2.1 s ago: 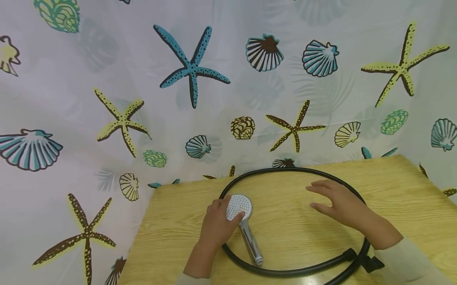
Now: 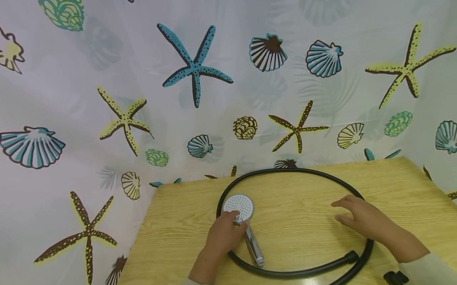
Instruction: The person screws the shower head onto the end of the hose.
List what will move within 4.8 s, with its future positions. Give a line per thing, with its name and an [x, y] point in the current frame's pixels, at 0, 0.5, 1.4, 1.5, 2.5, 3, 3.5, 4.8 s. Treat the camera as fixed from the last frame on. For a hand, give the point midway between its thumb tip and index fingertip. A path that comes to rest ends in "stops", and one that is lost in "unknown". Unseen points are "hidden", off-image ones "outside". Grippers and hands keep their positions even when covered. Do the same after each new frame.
left hand: [230, 210] [231, 212] [232, 219] [232, 220] [232, 222] stops
right hand: [311, 204] [315, 208] [325, 220] [326, 220] [338, 231] [336, 234] [344, 237] [343, 235]

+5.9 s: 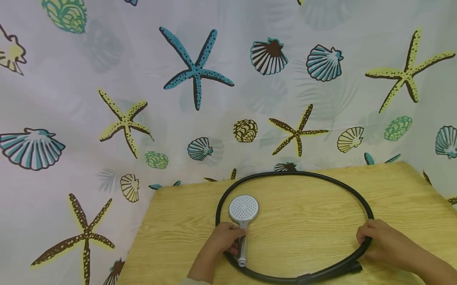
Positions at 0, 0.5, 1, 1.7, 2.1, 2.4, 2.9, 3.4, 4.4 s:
chrome shower head: [243, 224] [244, 224] [244, 224] [245, 222] [245, 221] [244, 217] [239, 212] [239, 208] [234, 204]
left hand: [232, 223] [232, 223] [232, 223] [233, 219] [233, 217] [232, 214] [229, 208] [229, 205] [226, 199]
right hand: [335, 240] [328, 236] [324, 231] [319, 226] [314, 221] [311, 218] [307, 213] [306, 212] [302, 207]

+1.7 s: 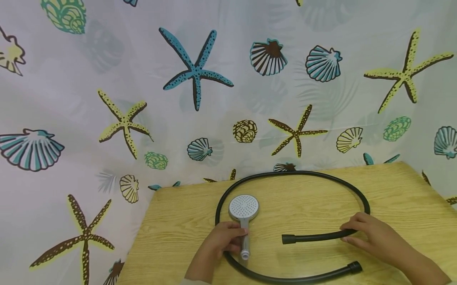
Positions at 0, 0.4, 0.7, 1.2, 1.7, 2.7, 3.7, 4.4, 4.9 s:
chrome shower head: [244, 222] [244, 222] [243, 218] [239, 212] [238, 209] [234, 204] [231, 201] stops
left hand: [233, 220] [233, 218] [231, 215] [229, 209] [228, 205] [225, 200] [224, 196] stops
right hand: [318, 226] [314, 221] [310, 218] [306, 214] [305, 213] [302, 207] [297, 204] [291, 203] [290, 199]

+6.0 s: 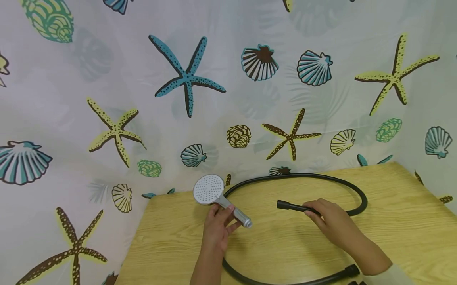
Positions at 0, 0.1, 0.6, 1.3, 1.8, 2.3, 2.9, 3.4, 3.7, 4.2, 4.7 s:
left hand: [217, 196] [217, 196] [217, 195] [220, 193] [224, 192] [227, 195] stops
right hand: [284, 204] [283, 203] [277, 205] [275, 208] [270, 207] [268, 210] [265, 212] [262, 214] stops

